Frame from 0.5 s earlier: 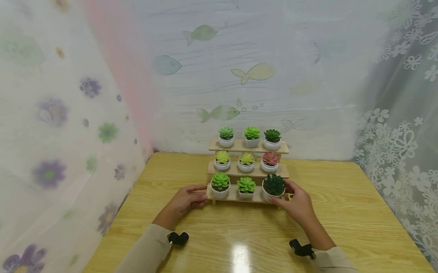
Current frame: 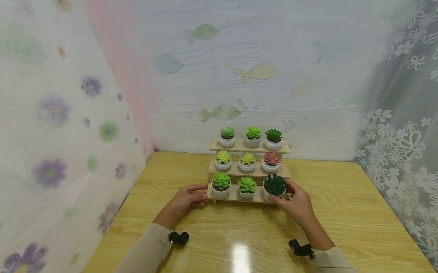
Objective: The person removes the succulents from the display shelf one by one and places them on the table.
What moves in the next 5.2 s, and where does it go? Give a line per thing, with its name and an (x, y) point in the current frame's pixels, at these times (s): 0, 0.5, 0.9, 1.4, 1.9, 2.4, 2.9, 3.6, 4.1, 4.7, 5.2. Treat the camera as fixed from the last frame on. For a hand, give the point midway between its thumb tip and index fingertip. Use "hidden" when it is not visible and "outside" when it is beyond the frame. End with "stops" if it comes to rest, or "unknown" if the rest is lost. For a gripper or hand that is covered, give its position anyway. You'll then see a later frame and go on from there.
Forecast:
small dark green succulent in round white pot: (274, 139) (274, 139) (274, 139) (273, 139) (274, 139) (276, 138) (273, 146) (258, 171) (244, 190) (225, 210) (214, 222)
right hand: (272, 188) (277, 172) (278, 142) (272, 139) (273, 138) (275, 138) (272, 146) (257, 172) (241, 190) (222, 210) (211, 223)

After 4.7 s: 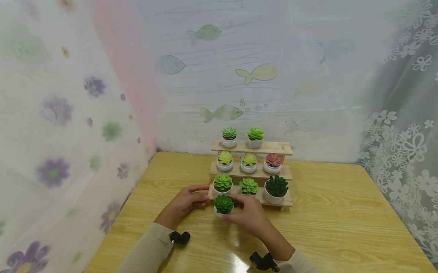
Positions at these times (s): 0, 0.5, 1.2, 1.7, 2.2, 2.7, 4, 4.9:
small dark green succulent in round white pot: (224, 206) (213, 218) (206, 218) (206, 218) (207, 213) stops
right hand: (222, 206) (210, 218) (205, 220) (205, 219) (205, 215) (206, 213) (210, 211) (232, 169)

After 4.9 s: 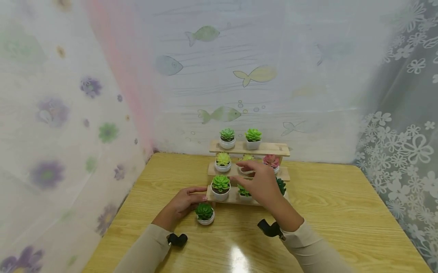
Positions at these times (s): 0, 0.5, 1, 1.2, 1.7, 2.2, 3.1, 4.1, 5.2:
bright green succulent in angular white pot: (253, 139) (253, 139) (253, 139) (253, 139) (253, 138) (253, 138) (256, 137) (251, 144) (253, 171)
right hand: (230, 171) (245, 143) (251, 132) (252, 134) (251, 140) (247, 147) (252, 146) (248, 155) (250, 176)

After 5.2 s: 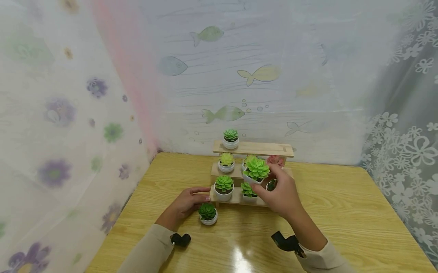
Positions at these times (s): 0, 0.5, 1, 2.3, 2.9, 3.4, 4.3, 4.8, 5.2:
bright green succulent in angular white pot: (256, 171) (247, 191) (238, 200) (227, 215) stops
right hand: (252, 177) (243, 192) (235, 202) (225, 218) stops

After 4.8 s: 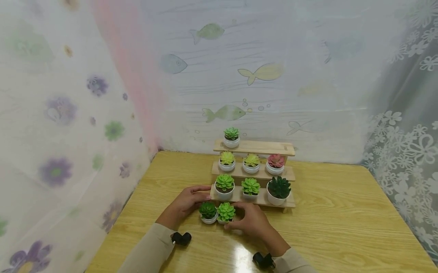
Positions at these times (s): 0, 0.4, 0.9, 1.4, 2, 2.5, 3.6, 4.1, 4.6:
right hand: (225, 216) (225, 216) (226, 216) (230, 216) (236, 200) (240, 178) (236, 146) (235, 141) (234, 141)

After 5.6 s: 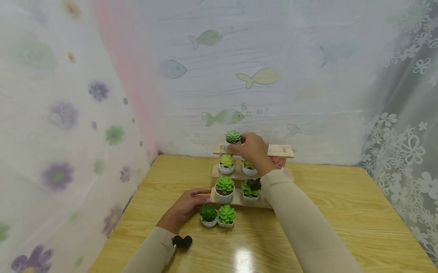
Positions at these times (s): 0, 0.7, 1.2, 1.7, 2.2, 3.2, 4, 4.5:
pale mint green succulent in round white pot: (233, 140) (234, 145) (234, 151) (234, 160) (238, 173) (246, 204) (247, 218) (246, 218)
right hand: (231, 147) (231, 148) (231, 154) (233, 162) (236, 175) (244, 205) (245, 220) (245, 221)

